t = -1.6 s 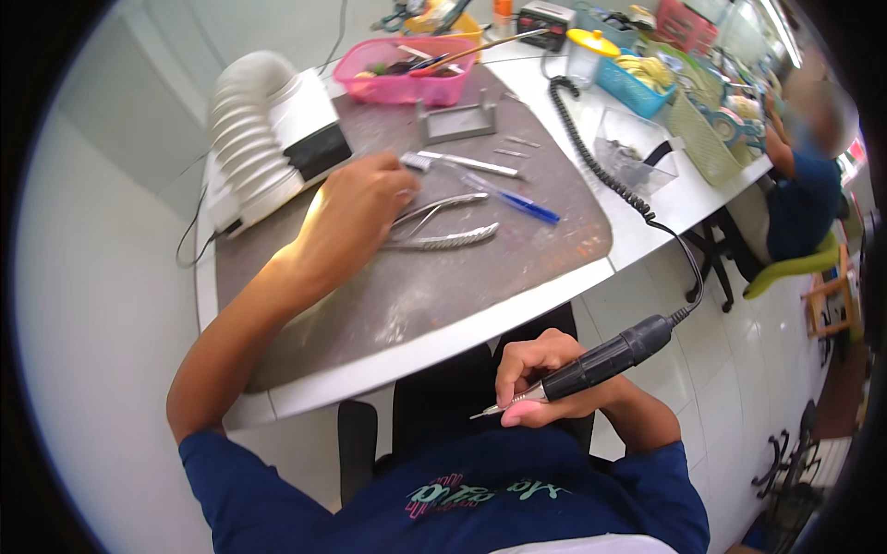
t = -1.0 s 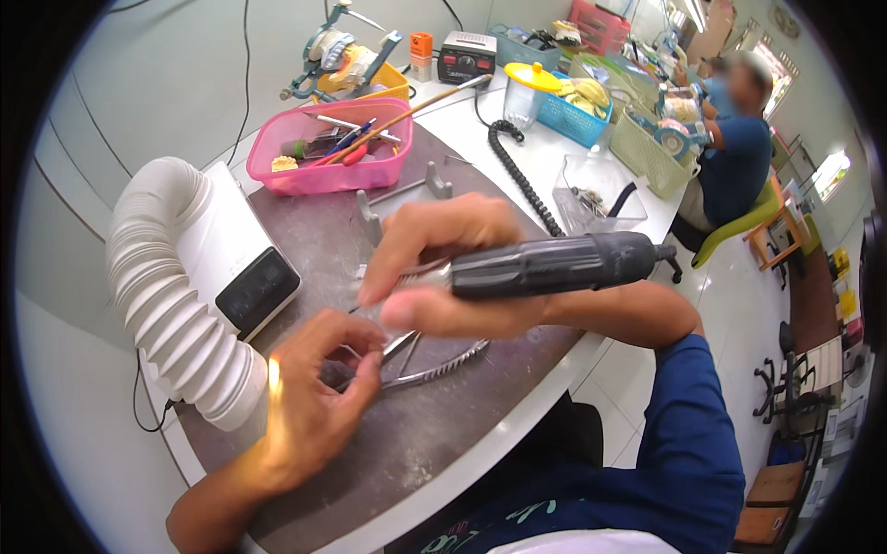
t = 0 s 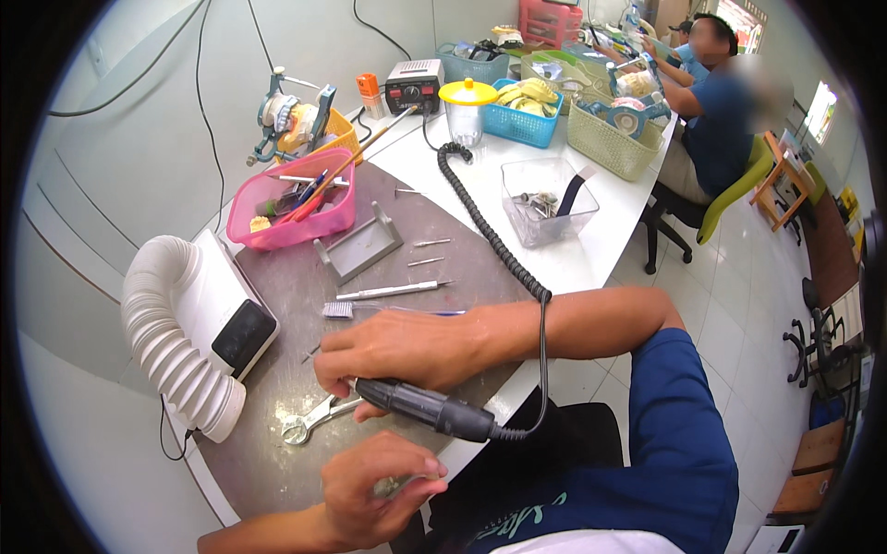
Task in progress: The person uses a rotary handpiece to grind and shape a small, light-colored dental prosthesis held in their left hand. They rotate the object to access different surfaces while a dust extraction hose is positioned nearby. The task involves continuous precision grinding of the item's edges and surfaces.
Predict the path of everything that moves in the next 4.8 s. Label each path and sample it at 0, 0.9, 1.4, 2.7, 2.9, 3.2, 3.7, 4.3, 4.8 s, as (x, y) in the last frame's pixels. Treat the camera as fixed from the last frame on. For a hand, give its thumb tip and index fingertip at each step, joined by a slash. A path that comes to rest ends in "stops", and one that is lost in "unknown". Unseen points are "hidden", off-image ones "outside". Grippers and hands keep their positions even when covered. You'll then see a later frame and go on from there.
black rotary handpiece: (413, 403) (411, 382) (427, 330) (432, 338) (430, 339) (430, 340) (426, 346) (425, 354) (427, 345)
small tooth-colored dental crown: hidden (327, 371) (322, 349) (325, 352) (327, 353) (327, 353) (328, 355) (326, 356) (320, 354)
left hand: (442, 476)/(431, 464) (325, 377)/(328, 358) (311, 348)/(323, 335) (322, 359)/(323, 337) (324, 361)/(323, 340) (324, 361)/(325, 341) (327, 364)/(326, 344) (328, 365)/(323, 347) (319, 360)/(316, 343)
right hand: (375, 417)/(353, 387) (372, 352)/(354, 337) (365, 342)/(364, 305) (364, 364)/(361, 332) (363, 363)/(361, 332) (363, 365)/(361, 334) (360, 367)/(357, 339) (359, 370)/(354, 342) (363, 362)/(360, 333)

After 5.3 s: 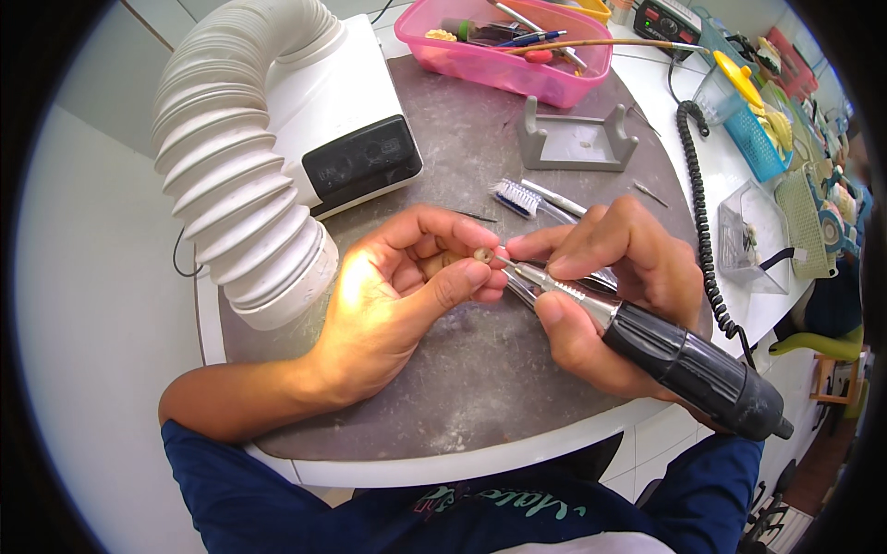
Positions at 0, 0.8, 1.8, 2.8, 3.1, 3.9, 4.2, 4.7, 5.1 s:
left hand: (478, 268)/(483, 236) (483, 285)/(481, 250) (487, 283)/(488, 247) (484, 277)/(489, 244) (487, 284)/(492, 251) stops

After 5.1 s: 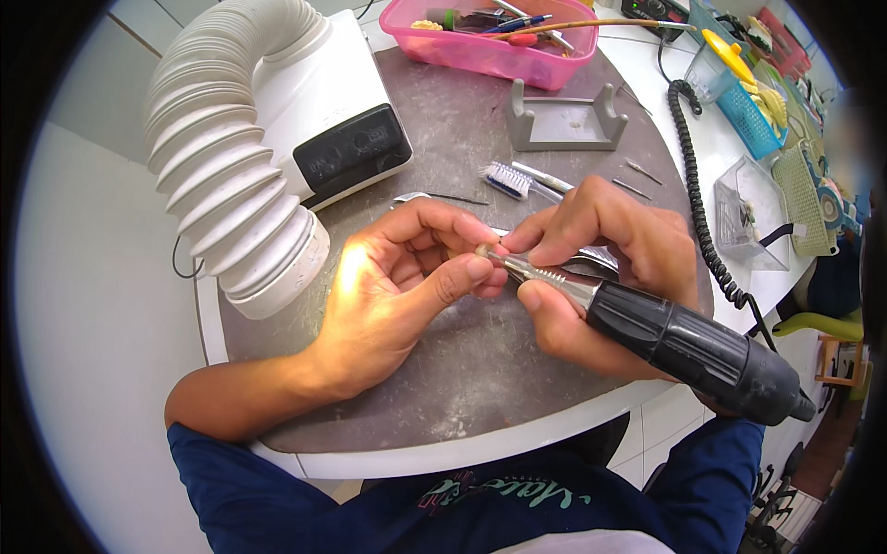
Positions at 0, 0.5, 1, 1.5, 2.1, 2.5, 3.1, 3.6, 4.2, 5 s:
black rotary handpiece: (646, 327) (643, 328) (636, 340) (626, 350) (622, 346) (627, 344) (660, 323) (658, 325) (657, 325) (647, 334)
small tooth-colored dental crown: (482, 251) (484, 257) (473, 258) (463, 257) (459, 254) (464, 251) (474, 238) (484, 245) (485, 253) (483, 254)
left hand: (481, 269)/(480, 234) (481, 276)/(482, 243) (471, 272)/(474, 244) (463, 269)/(460, 243) (459, 267)/(453, 238) (464, 265)/(459, 237) (466, 246)/(480, 223) (479, 259)/(485, 228) (483, 267)/(485, 238) (484, 274)/(481, 239)
right hand: (538, 291)/(559, 260) (538, 298)/(556, 263) (524, 294)/(545, 261) (513, 295)/(539, 259) (512, 290)/(544, 257) (518, 290)/(543, 254) (541, 284)/(559, 252) (543, 289)/(561, 258) (541, 290)/(561, 257) (530, 294)/(555, 261)

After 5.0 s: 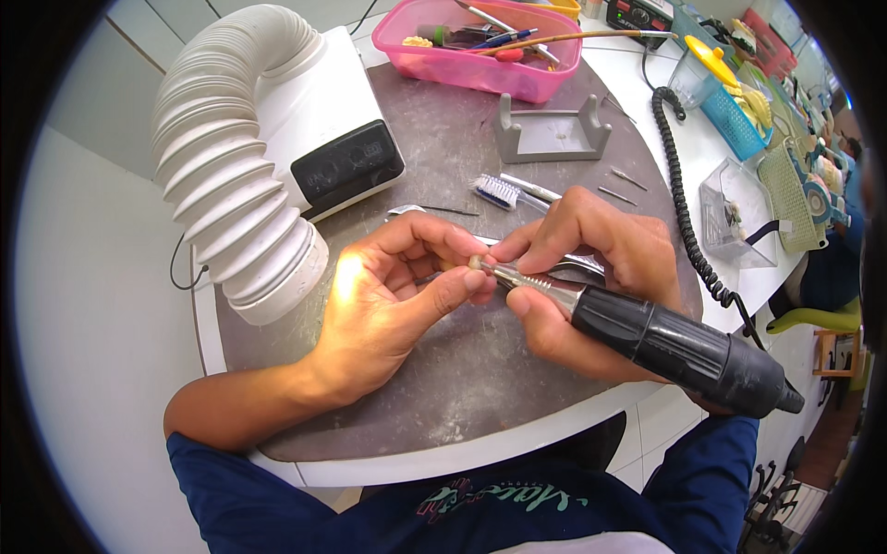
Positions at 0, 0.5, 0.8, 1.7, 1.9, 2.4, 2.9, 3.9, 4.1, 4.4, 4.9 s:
black rotary handpiece: (635, 331) (637, 329) (658, 313) (610, 312) (635, 285) (654, 259) (616, 307) (641, 292) (681, 276) (660, 297) (637, 312)
small tooth-colored dental crown: (475, 262) (474, 257) (467, 241) (487, 264) (502, 241) (505, 225) (485, 265) (466, 243) (461, 234) (460, 231) (468, 242)
left hand: (477, 281)/(473, 248) (471, 270)/(471, 243) (458, 248)/(474, 233) (475, 256)/(478, 217) (470, 264)/(478, 258) (465, 265)/(458, 217) (478, 281)/(467, 247) (463, 252)/(466, 234) (457, 237)/(468, 217) (457, 238)/(471, 215) (463, 251)/(472, 224)
right hand: (521, 298)/(544, 266) (523, 294)/(548, 264) (543, 274)/(562, 241) (495, 268)/(516, 241) (512, 244)/(530, 215) (521, 223)/(533, 190) (499, 267)/(511, 238) (524, 238)/(516, 200) (571, 231)/(530, 192) (549, 265)/(559, 224) (521, 284)/(547, 248)

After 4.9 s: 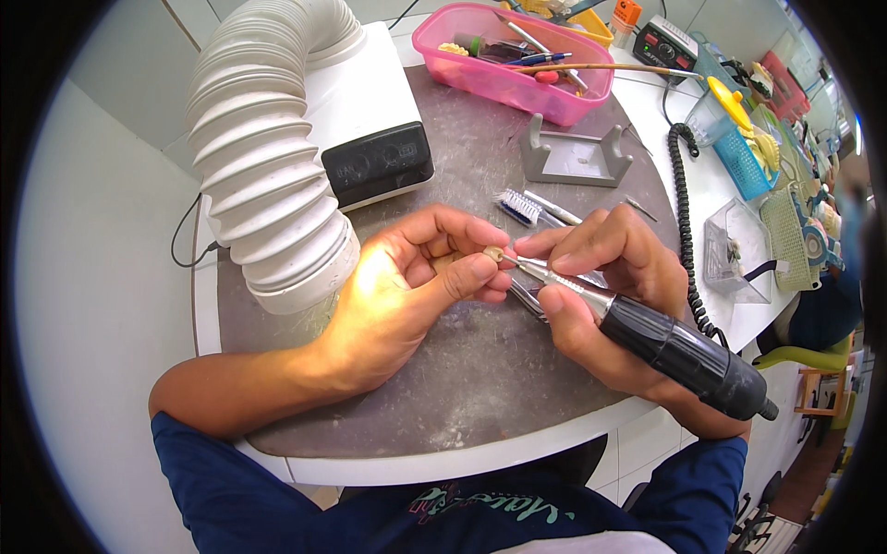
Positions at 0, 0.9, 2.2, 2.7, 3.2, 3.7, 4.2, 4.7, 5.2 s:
black rotary handpiece: (646, 334) (640, 339) (635, 342) (635, 343) (636, 346) (655, 350) (645, 347) stops
right hand: (540, 299)/(569, 267) (539, 301)/(563, 268) (533, 302)/(556, 268) (534, 306)/(556, 270) (541, 303)/(559, 273) (566, 323)/(587, 280) (560, 315)/(574, 276) (547, 311)/(564, 275) (548, 312)/(568, 276)

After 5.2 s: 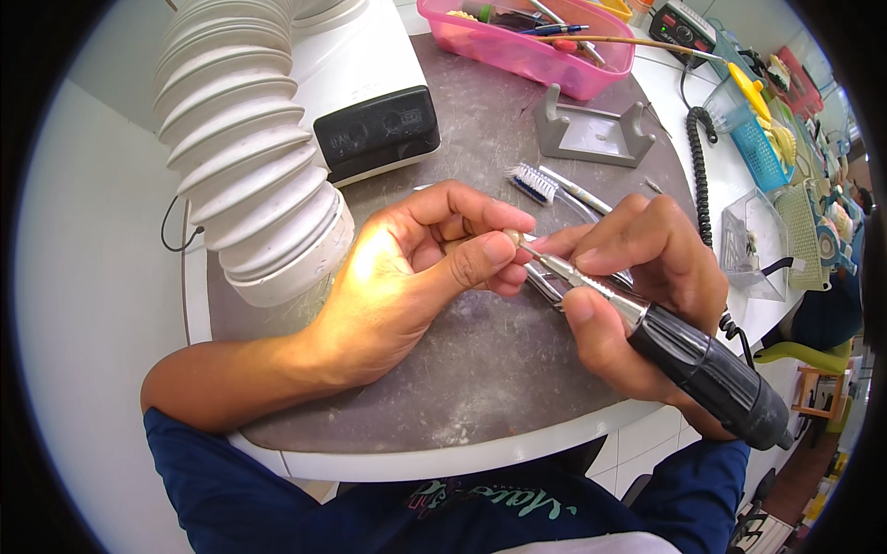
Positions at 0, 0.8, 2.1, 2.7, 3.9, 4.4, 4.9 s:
black rotary handpiece: (668, 346) (666, 347) (716, 298) (667, 293) (683, 333) (665, 339) (665, 340)
right hand: (567, 303)/(592, 262) (567, 299)/(593, 262) (630, 203)/(616, 175) (535, 253)/(559, 190) (576, 295)/(607, 250) (559, 294)/(588, 254) (559, 294)/(589, 256)

